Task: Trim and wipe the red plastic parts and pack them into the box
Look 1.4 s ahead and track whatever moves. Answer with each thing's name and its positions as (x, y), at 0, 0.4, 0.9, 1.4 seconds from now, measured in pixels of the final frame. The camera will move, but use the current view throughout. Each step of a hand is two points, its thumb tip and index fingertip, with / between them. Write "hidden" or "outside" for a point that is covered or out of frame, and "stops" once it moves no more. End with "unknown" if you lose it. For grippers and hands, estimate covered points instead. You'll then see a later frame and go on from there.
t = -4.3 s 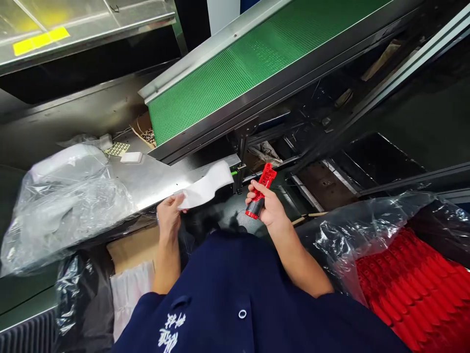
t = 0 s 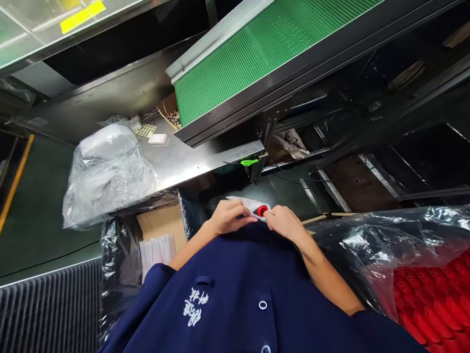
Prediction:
red plastic housing with black grip: (260, 210) (253, 219) (245, 230) (239, 240)
white foam sleeve: (250, 206) (256, 211) (253, 229) (238, 237)
left hand: (253, 217)/(246, 214) (258, 210)/(251, 212) (254, 234)/(245, 229) (238, 246)/(237, 238)
right hand: (264, 213)/(271, 232) (255, 215)/(261, 224) (255, 231)/(267, 241) (242, 234)/(257, 238)

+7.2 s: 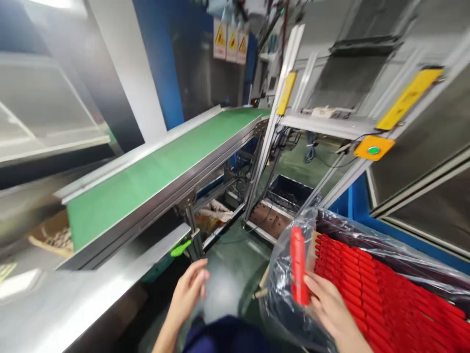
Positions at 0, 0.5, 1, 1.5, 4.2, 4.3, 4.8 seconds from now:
plain red plastic housing: (298, 265) (185, 258) (174, 270) (132, 300) outside outside outside
left hand: (208, 269)/(210, 260) (171, 238)/(184, 228) (162, 245)/(179, 233) (119, 273)/(140, 259) outside outside outside/(188, 328)
right hand: (287, 272)/(279, 272) (193, 263)/(187, 266) (172, 321)/(178, 272) outside/(140, 299) unknown

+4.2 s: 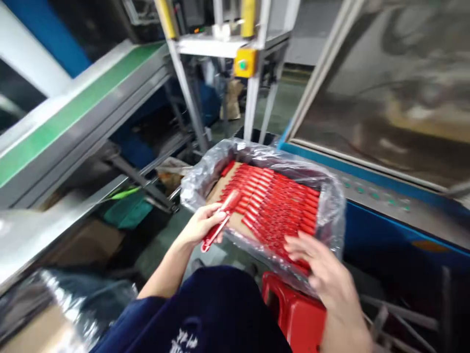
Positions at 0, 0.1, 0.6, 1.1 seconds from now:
plain red plastic housing: (221, 219) (198, 231) (86, 231) (51, 215)
left hand: (227, 216)/(228, 215) (203, 228)/(210, 222) (37, 240)/(75, 228) (30, 211)/(58, 208)

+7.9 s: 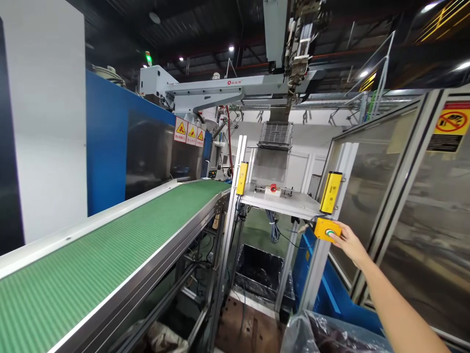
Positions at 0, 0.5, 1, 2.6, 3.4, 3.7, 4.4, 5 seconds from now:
right hand: (328, 234)/(332, 225) (327, 229)/(330, 223) (217, 309)/(217, 314) unknown

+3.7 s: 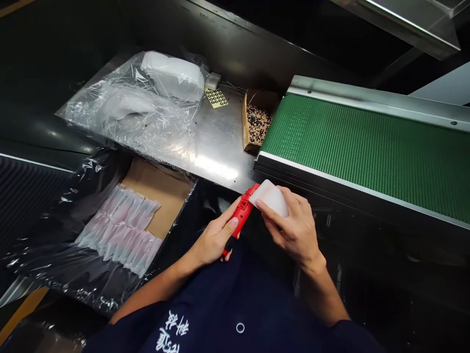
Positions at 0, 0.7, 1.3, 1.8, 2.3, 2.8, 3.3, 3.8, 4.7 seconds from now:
red plastic housing with black grip: (240, 218) (238, 218) (236, 213) (236, 212) (237, 215) (236, 215) (208, 209) (191, 209) (229, 211)
white sponge pad: (269, 199) (284, 196) (248, 213) (255, 206) (269, 201) (269, 199) (234, 181) (224, 154) (224, 154)
left hand: (239, 218)/(235, 198) (234, 217)/(235, 196) (232, 206)/(238, 194) (232, 205)/(240, 194) (233, 208)/(240, 195) (232, 208)/(240, 197) (200, 207)/(208, 190) (189, 214)/(197, 200) (218, 221)/(216, 198)
right hand: (267, 213)/(258, 199) (276, 209)/(273, 194) (252, 229)/(241, 219) (250, 226)/(241, 213) (262, 217)/(256, 202) (263, 215)/(256, 201) (230, 183)/(234, 171) (218, 178)/(224, 167) (254, 208)/(244, 211)

